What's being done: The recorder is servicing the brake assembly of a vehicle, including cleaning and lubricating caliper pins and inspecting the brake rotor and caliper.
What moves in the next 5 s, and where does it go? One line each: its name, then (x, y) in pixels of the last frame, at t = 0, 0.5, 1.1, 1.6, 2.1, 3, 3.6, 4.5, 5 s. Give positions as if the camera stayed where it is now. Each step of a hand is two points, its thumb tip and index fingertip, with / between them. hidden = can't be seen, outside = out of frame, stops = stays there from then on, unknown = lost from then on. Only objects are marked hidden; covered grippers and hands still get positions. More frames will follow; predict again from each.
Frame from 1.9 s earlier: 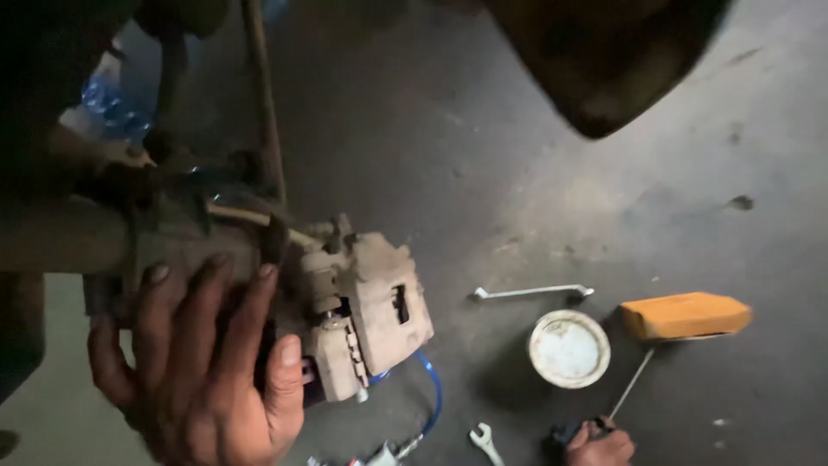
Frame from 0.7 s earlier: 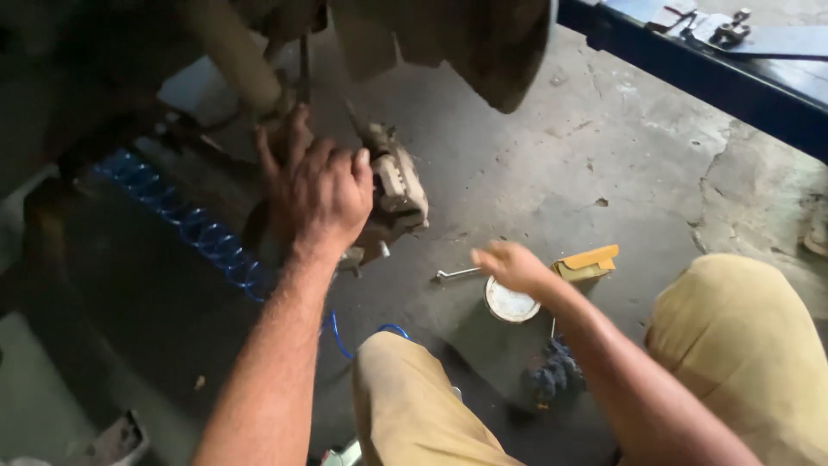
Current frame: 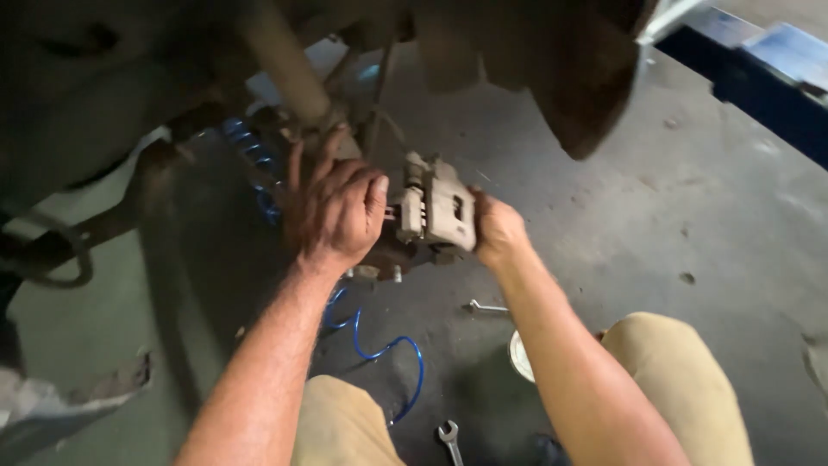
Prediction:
metal brake caliper: (449, 207) (469, 142) (348, 213) (365, 198) (396, 196) (455, 226) (471, 197) (453, 176) (448, 175)
left hand: (385, 172)/(377, 173) (363, 182)/(347, 144) (290, 214)/(269, 192) (336, 181)/(310, 149) (348, 176)/(333, 139) (357, 184)/(364, 148) (403, 164)/(391, 164) (387, 182)/(384, 157) (410, 153)/(422, 142)
right hand: (474, 190)/(456, 184) (478, 91)/(477, 71) (370, 129)/(341, 98) (397, 109)/(381, 64) (395, 123)/(390, 78) (431, 156)/(491, 81) (463, 185)/(462, 179) (464, 168)/(443, 174) (481, 176)/(464, 184)

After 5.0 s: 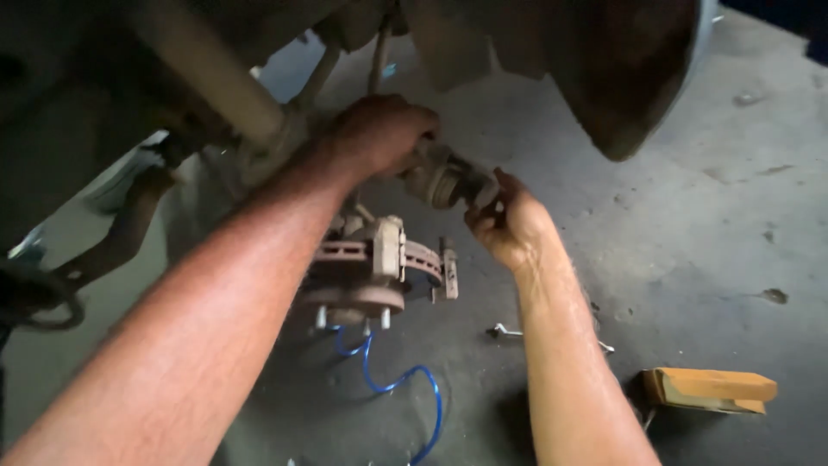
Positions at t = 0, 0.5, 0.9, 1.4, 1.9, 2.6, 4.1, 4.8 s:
metal brake caliper: (449, 179) (451, 189) (443, 196) (441, 198) (424, 202) (424, 197) (433, 204) (424, 203)
left hand: (412, 150)/(426, 135) (422, 177)/(431, 154) (418, 165)/(428, 156) (420, 170)/(435, 155) (434, 164)/(430, 154) (411, 178)/(426, 164) (412, 178)/(429, 163) (423, 181)/(428, 167)
right hand: (501, 169)/(481, 179) (538, 223)/(517, 224) (593, 288)/(576, 290) (541, 299)/(555, 259) (358, 293)/(378, 149) (408, 232)/(451, 124) outside/(409, 458) (393, 288)/(434, 178)

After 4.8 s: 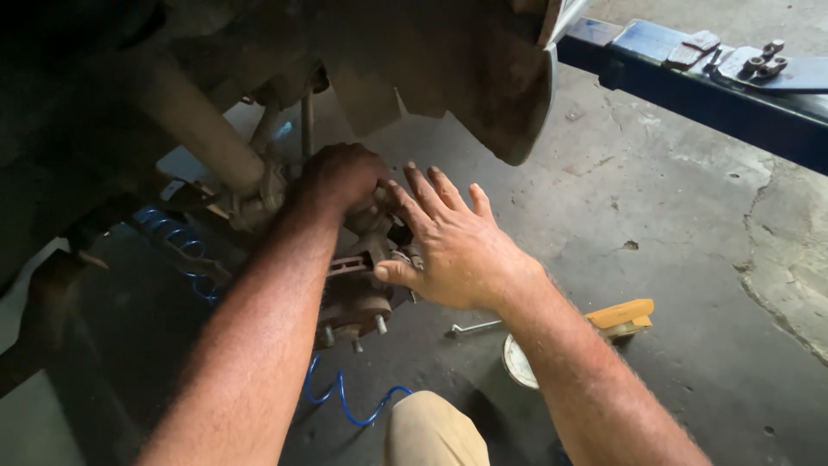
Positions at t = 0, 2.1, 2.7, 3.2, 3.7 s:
metal brake caliper: (375, 217) (401, 196) (393, 193) (406, 185) (384, 200)
left hand: (372, 198)/(373, 186) (374, 180)/(386, 157) (365, 222)/(374, 207) (337, 229)/(344, 221) (370, 204)/(376, 199)

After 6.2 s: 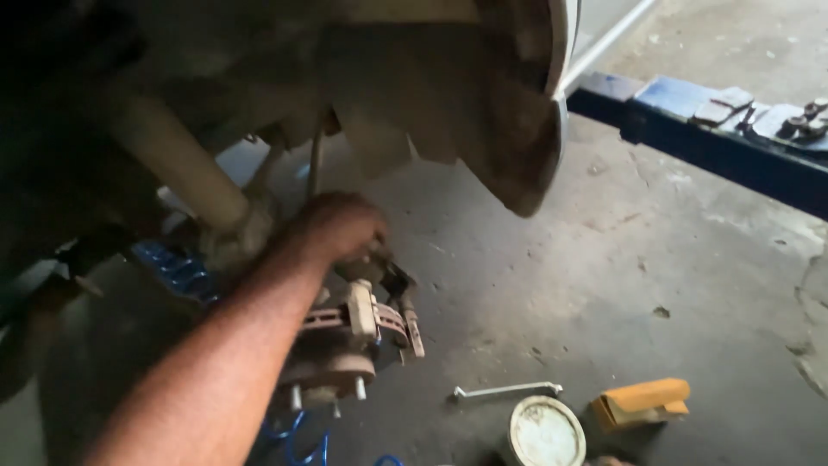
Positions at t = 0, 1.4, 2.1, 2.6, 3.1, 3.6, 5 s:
metal brake caliper: (378, 268) (389, 280) (381, 285) (380, 287) (373, 294) (371, 292) (381, 294)
small rubber caliper pin boot: hidden hidden (387, 262) (397, 274) (553, 278) (562, 299) (524, 333)
left hand: (360, 249)/(376, 240) (371, 261)/(379, 246) (371, 263)/(384, 251) (374, 272)/(383, 253) (366, 264)/(366, 253) (360, 269)/(360, 260) (367, 267)/(375, 255)
right hand: (602, 458)/(620, 446) (478, 346)/(492, 320) (394, 275)/(401, 260) (404, 279)/(405, 277) (579, 267)/(547, 253) (573, 313)/(564, 286) (540, 331)/(523, 331)

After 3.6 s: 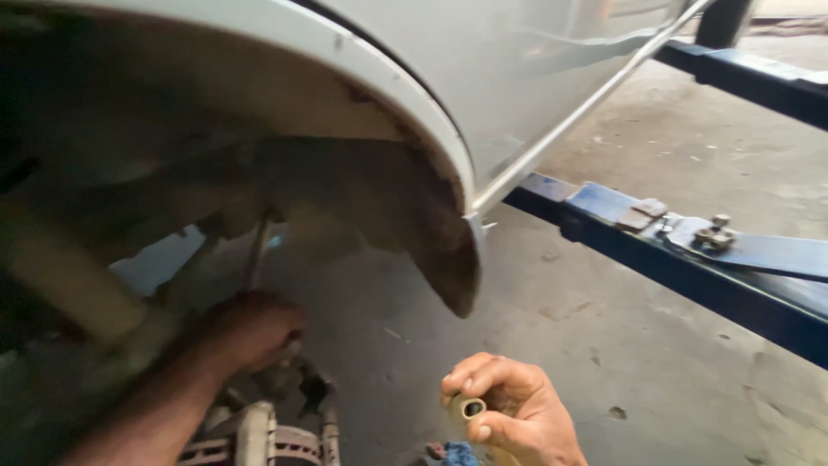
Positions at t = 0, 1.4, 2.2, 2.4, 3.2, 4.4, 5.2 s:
metal brake caliper: (292, 378) (300, 382) (287, 370) (282, 361) stops
small rubber caliper pin boot: (468, 410) (429, 448) (470, 375) (486, 373) (521, 367) (523, 360) (521, 355)
left hand: (281, 352)/(284, 341) (286, 352)/(298, 338) (278, 341)/(289, 331) (273, 341)/(286, 323) stops
right hand: (477, 429)/(472, 394) (447, 446)/(428, 447) (469, 371)/(460, 362) (485, 366)/(488, 376) (518, 358)/(526, 365) (523, 349)/(525, 356) (529, 352)/(527, 351)

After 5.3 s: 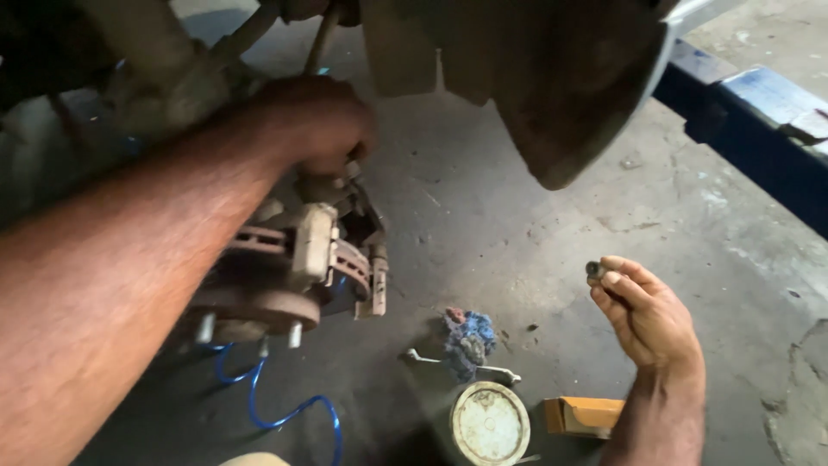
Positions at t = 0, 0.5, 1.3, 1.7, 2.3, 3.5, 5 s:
metal brake caliper: (343, 197) (335, 198) (335, 209) (339, 186) (330, 204) (345, 240) (359, 213)
small rubber caliper pin boot: (595, 272) (632, 271) (571, 314) (587, 274) (575, 287) (524, 276) hidden
left hand: (328, 161)/(349, 155) (331, 182)/(341, 161) (320, 171)/(340, 158) (322, 167)/(352, 153) (327, 165)/(344, 157) (350, 202)/(357, 197) (346, 175)/(356, 167)
right hand: (611, 278)/(601, 268) (653, 276)/(641, 256) (570, 306)/(577, 299) (597, 283)/(596, 278) (588, 286)/(575, 281) (520, 307)/(509, 299) (506, 362)/(509, 357)

